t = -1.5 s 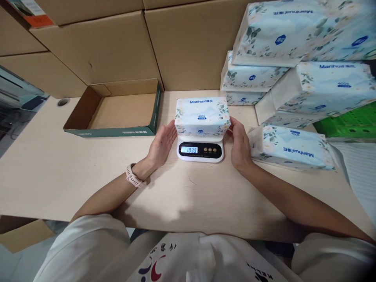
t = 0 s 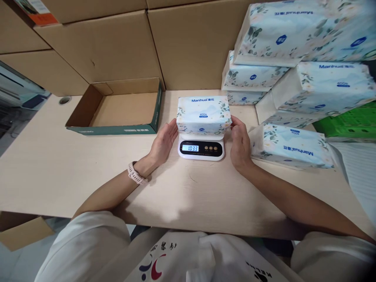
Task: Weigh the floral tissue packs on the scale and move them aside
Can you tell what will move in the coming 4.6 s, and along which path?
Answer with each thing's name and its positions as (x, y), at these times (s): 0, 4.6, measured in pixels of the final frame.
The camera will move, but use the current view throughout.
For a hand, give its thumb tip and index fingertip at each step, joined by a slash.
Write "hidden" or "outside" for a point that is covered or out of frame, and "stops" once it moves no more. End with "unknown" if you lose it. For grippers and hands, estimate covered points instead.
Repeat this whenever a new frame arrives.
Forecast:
floral tissue pack: (203, 115) (104, 94)
floral tissue pack: (292, 146) (208, 113)
left hand: (169, 120)/(181, 117) (177, 114)/(188, 109)
right hand: (235, 126)/(226, 115) (238, 120)/(231, 103)

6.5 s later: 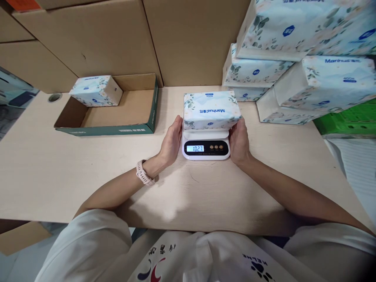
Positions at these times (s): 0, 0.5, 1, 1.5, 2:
left hand: (178, 117)/(184, 110) (179, 118)/(183, 107) (176, 117)/(182, 112) (162, 115)/(171, 116) (164, 116)/(172, 117)

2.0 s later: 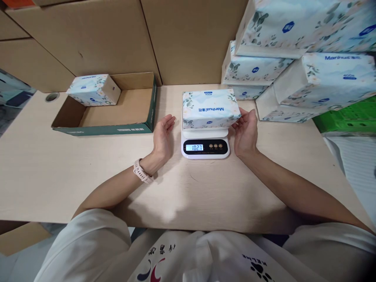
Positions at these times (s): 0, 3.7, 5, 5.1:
floral tissue pack: (331, 80) (314, 93) (208, 110) (208, 110)
left hand: (163, 115)/(170, 116) (264, 110)/(275, 94) (164, 133)/(163, 130) (165, 136)/(165, 131)
right hand: (254, 107)/(232, 106) (360, 127)/(323, 98) (259, 121)/(242, 117) (258, 123)/(240, 118)

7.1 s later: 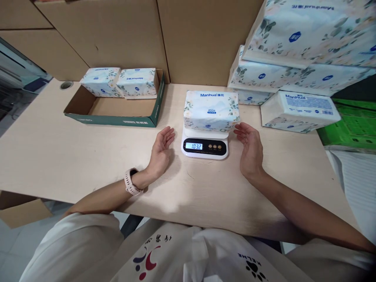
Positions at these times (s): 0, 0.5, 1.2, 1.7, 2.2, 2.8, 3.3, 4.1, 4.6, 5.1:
floral tissue pack: (211, 110) (211, 110) (209, 110) (107, 68) (101, 100) (94, 99) stops
floral tissue pack: (301, 111) (301, 111) (301, 111) (301, 111) (301, 111) (301, 111) (305, 121) (213, 112) stops
left hand: (169, 157)/(169, 129) (170, 157)/(170, 129) (190, 103)/(196, 96) (71, 59)/(80, 62) (69, 70)/(70, 66) (248, 102)/(257, 98) (312, 103)/(283, 94) (173, 110)/(177, 109) (168, 117)/(173, 117) (170, 119)/(175, 118)
right hand: (252, 129)/(238, 124) (251, 129)/(238, 124) (236, 112)/(225, 105) unknown

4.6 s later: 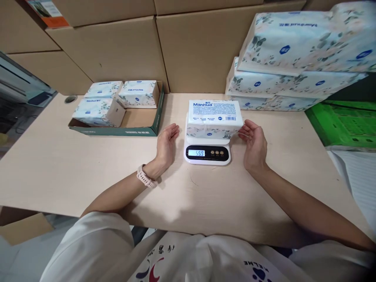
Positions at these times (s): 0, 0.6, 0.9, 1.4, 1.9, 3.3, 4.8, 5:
floral tissue pack: (214, 119) (214, 119) (214, 119) (214, 119) (214, 119) (208, 111) (135, 111) (135, 111)
floral tissue pack: (285, 44) (285, 44) (285, 44) (285, 44) (285, 44) (285, 44) (282, 45) (294, 39)
left hand: (171, 127)/(175, 126) (172, 127)/(176, 126) (172, 128)/(177, 126) (172, 128)/(177, 126) (173, 127)/(177, 127) (188, 113)/(187, 99) (253, 24)/(266, 37) (261, 24)/(274, 16)
right hand: (258, 124)/(243, 121) (255, 126)/(242, 122) (256, 126)/(241, 123) (255, 126)/(241, 123) (256, 125)/(241, 123) (229, 115)/(220, 104) unknown

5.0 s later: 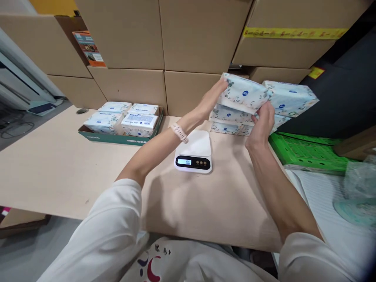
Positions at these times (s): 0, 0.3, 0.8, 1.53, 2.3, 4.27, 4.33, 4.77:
floral tissue pack: (244, 93) (204, 125) (197, 134) (198, 134) (198, 134) (145, 92) (141, 88) (141, 101)
left hand: (223, 84)/(231, 82) (190, 133)/(190, 121) (177, 140)/(177, 134) (167, 140)/(167, 140) (168, 140)/(169, 140) (134, 96)/(124, 80) (128, 91)/(120, 78) (131, 96)/(124, 88)
right hand: (265, 105)/(259, 97) (218, 140)/(223, 124) (218, 143)/(217, 139) (225, 142)/(218, 142) (224, 143)/(216, 142) (152, 109)/(163, 93) (147, 105)/(157, 90) (156, 113)/(160, 102)

